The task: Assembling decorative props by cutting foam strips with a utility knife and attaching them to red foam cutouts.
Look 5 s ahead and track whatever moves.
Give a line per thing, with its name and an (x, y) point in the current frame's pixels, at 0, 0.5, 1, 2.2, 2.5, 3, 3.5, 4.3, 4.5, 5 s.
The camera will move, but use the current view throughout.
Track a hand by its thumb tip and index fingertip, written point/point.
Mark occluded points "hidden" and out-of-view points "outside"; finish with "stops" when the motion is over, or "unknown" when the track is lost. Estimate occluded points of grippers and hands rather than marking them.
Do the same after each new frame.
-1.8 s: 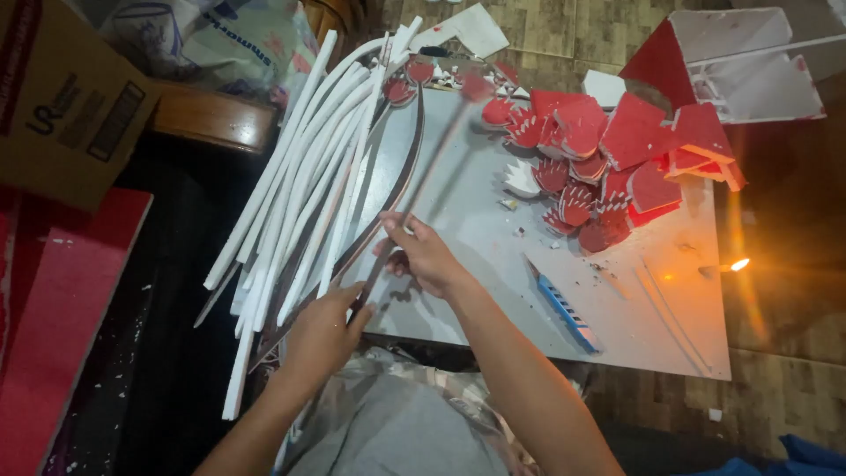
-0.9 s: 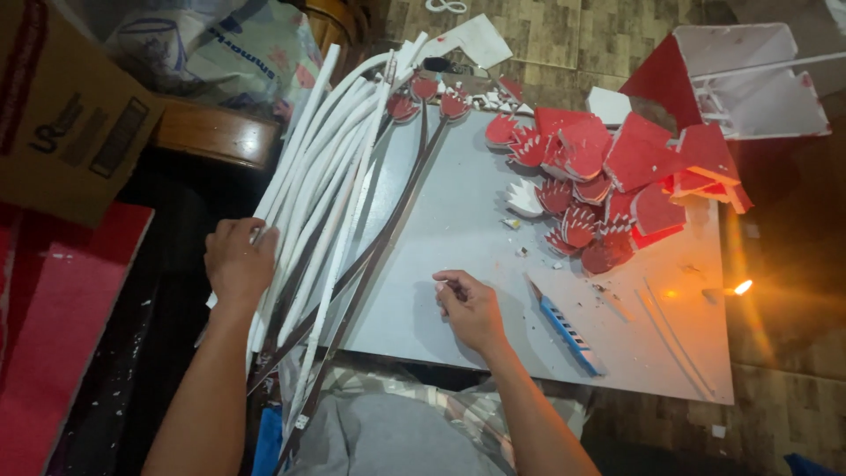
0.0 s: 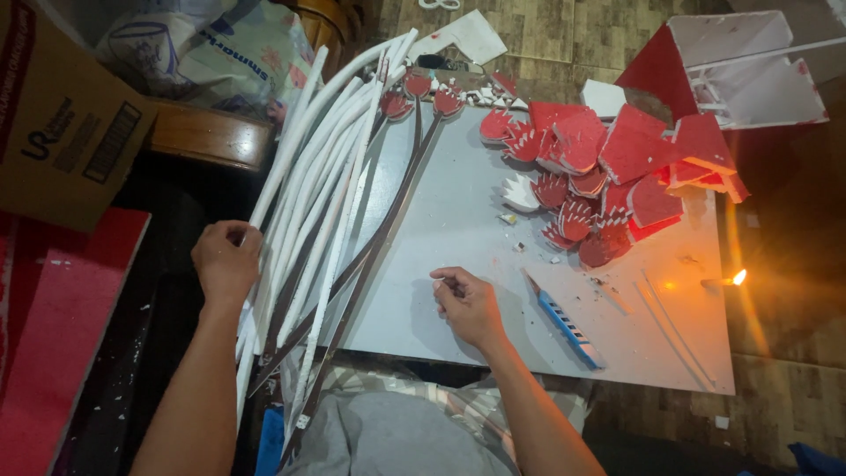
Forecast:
long brown and white foam strip: (272, 182) (261, 131) (521, 225) (554, 209) (510, 226) (443, 309) (418, 348) (421, 318) (462, 205) (566, 267)
blue utility knife: (563, 323) (563, 323) (563, 323) (563, 323) (563, 323) (563, 323) (563, 323) (568, 313) (599, 303) (640, 350)
left hand: (253, 236)/(248, 235) (249, 232)/(240, 228) (420, 370)/(423, 362) (342, 307)/(333, 284) (385, 359)/(388, 326) (261, 399)/(272, 391) (397, 348)/(403, 329) (455, 248)/(450, 248) (463, 48)/(465, 49) (523, 210)/(522, 211)
right hand: (439, 284)/(431, 278) (440, 285)/(432, 277) (512, 243)/(491, 224) (551, 207)/(560, 192) (498, 241)/(507, 220) (535, 244)/(529, 228) (489, 276)/(485, 263) (564, 335)/(578, 315) (598, 331)/(598, 311) (620, 370)/(627, 355)

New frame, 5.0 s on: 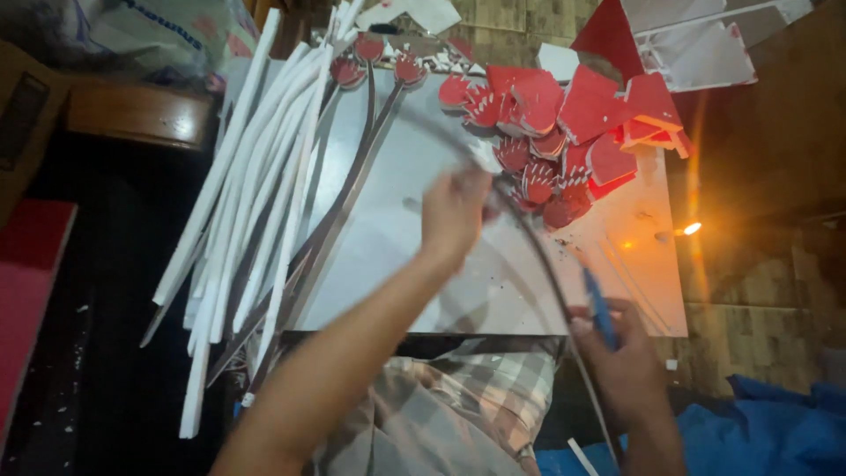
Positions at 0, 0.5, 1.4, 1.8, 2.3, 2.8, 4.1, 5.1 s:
long brown and white foam strip: (529, 235) (510, 337) (496, 320) (492, 310) (489, 308) (491, 316) stops
blue utility knife: (599, 309) (548, 387) (496, 266) (469, 242) (447, 233) (440, 233) (443, 232) (449, 237)
left hand: (485, 180)/(484, 182) (436, 231)/(433, 223) (424, 221)/(419, 209) stops
right hand: (581, 330)/(586, 316) (533, 406)/(541, 384) (509, 292)/(507, 267) (481, 260)/(479, 236) (463, 249)/(455, 225) (462, 251)/(454, 226) (466, 251)/(457, 227) (476, 254)/(469, 236)

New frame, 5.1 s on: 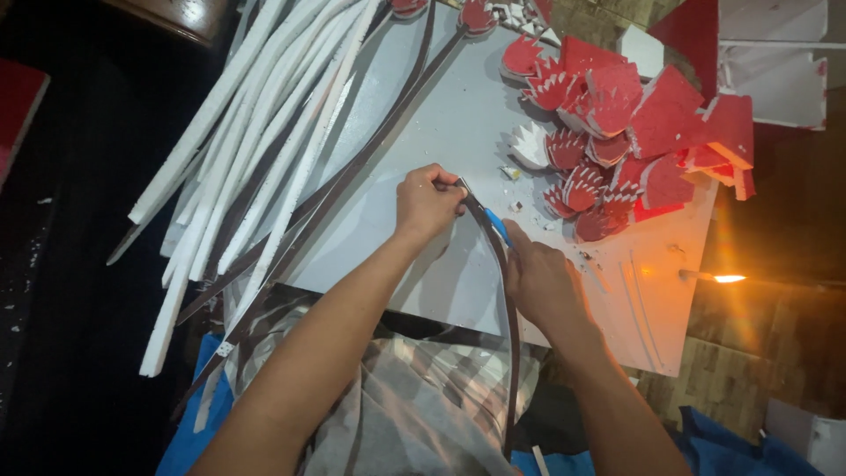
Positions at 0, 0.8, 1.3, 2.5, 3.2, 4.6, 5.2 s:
long brown and white foam strip: (512, 320) (511, 326) (510, 327) (511, 333) (512, 339) stops
blue utility knife: (500, 230) (492, 228) (488, 230) (502, 251) (506, 263) (522, 316) (577, 318)
left hand: (457, 197)/(460, 188) (463, 195)/(471, 182) (460, 193)/(467, 181) (460, 195)/(466, 184) (473, 210)/(464, 187) stops
right hand: (516, 252)/(510, 228) (506, 253)/(503, 218) (507, 254)/(500, 221) (512, 282)/(512, 249) (518, 293)/(511, 257) (533, 354)/(533, 309) (576, 341)/(585, 313)

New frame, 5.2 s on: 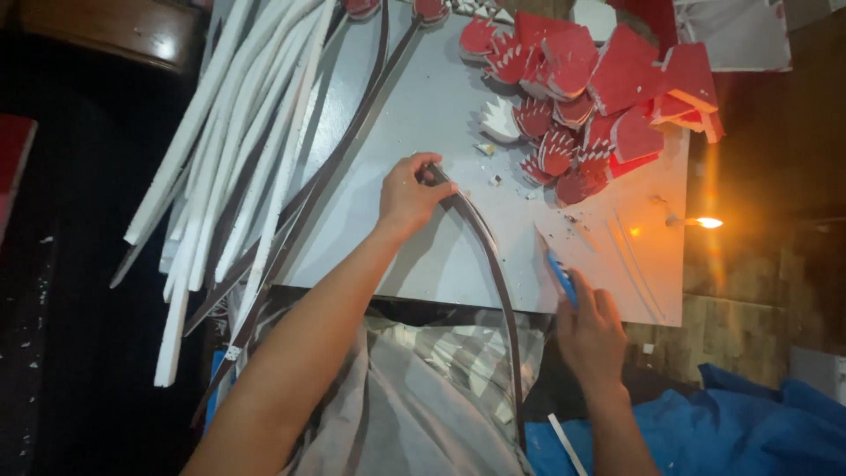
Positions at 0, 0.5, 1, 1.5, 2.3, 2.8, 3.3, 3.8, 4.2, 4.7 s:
long brown and white foam strip: (508, 312) (509, 309) (528, 306) (636, 196) (295, 279) (260, 263) (202, 195) (243, 141) (275, 153) (255, 145)
blue utility knife: (562, 276) (559, 275) (559, 275) (559, 275) (559, 275) (559, 275) (559, 275) (559, 275) (560, 268) (513, 252)
thin foam sliver: hidden hidden hidden (471, 208) (471, 208) (471, 208) (498, 215) hidden hidden hidden
left hand: (455, 191)/(438, 164) (438, 177)/(430, 151) (492, 206)/(490, 191) (440, 193)/(466, 146) (354, 283)/(381, 252) (388, 271)/(404, 251) (356, 239)/(370, 228) (374, 218)/(390, 202) (460, 227)/(460, 207) (445, 213)/(453, 207)
right hand: (568, 301)/(572, 273) (504, 277)/(500, 264) (504, 256)/(504, 242) (668, 210)/(668, 184) (433, 223)/(419, 221) (441, 256)/(441, 239) (494, 232)/(494, 222) (594, 343)/(602, 330) (545, 279)/(560, 261) (499, 283)/(512, 243)

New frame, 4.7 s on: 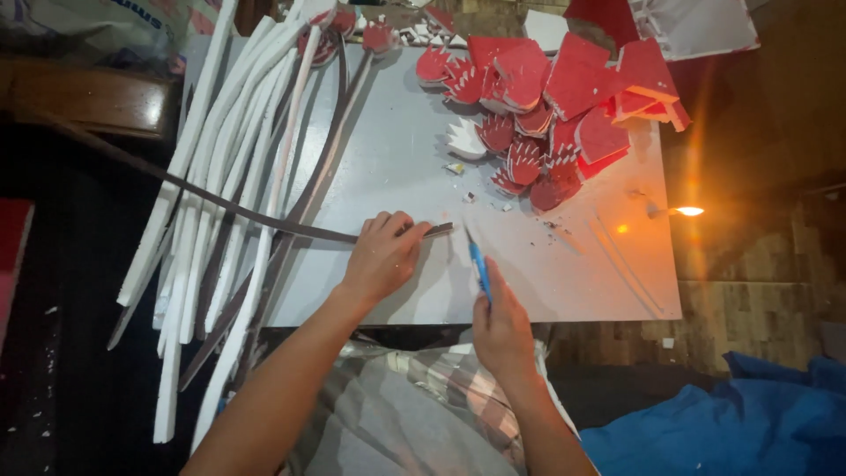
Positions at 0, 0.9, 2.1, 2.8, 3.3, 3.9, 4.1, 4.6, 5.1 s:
long brown and white foam strip: (225, 204) (203, 206) (202, 203) (201, 202) (185, 200) (191, 212) (201, 198) (199, 205) (196, 206)
blue utility knife: (481, 270) (450, 269) (433, 259) (437, 273) (458, 226) stops
short glue stick: (568, 241) (568, 241) (568, 241) (568, 241) (567, 243) (564, 246) (570, 261) (677, 227) (673, 224)
left hand: (419, 238)/(426, 231) (432, 233)/(432, 227) (433, 232)/(428, 227) (429, 233)/(428, 220) (430, 228)/(426, 218) (428, 230)/(426, 219) (431, 229)/(426, 218) (423, 228)/(422, 211) (424, 228)/(421, 212)
right hand: (481, 300)/(488, 258) (461, 302)/(463, 263) (457, 300)/(460, 259) (471, 327)/(473, 281) (512, 231)/(523, 220) (561, 253)/(566, 254) (576, 263)/(577, 265) (676, 238)/(670, 236) (673, 236)/(665, 231)

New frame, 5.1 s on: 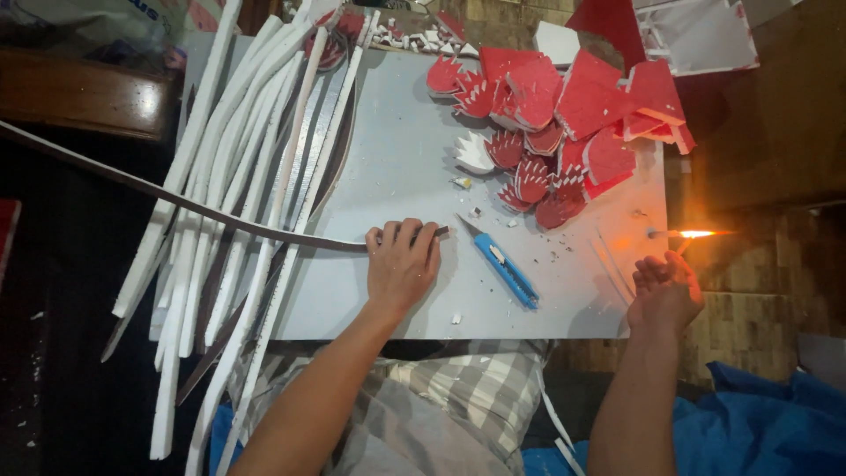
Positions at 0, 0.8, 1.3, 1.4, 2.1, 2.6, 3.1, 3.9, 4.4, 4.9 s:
short glue stick: (682, 247) (677, 251) (466, 244) (464, 243) (467, 237) (465, 235) (463, 240) (462, 246) (571, 272) hidden
right hand: (679, 258)/(671, 252) (675, 257)/(676, 254) (475, 260)/(473, 247) (473, 256)/(471, 243) (479, 244)/(472, 231) (477, 242)/(470, 239) (481, 248)/(472, 243) (497, 242)/(492, 237) (565, 273)/(567, 260) (504, 162)/(505, 129)

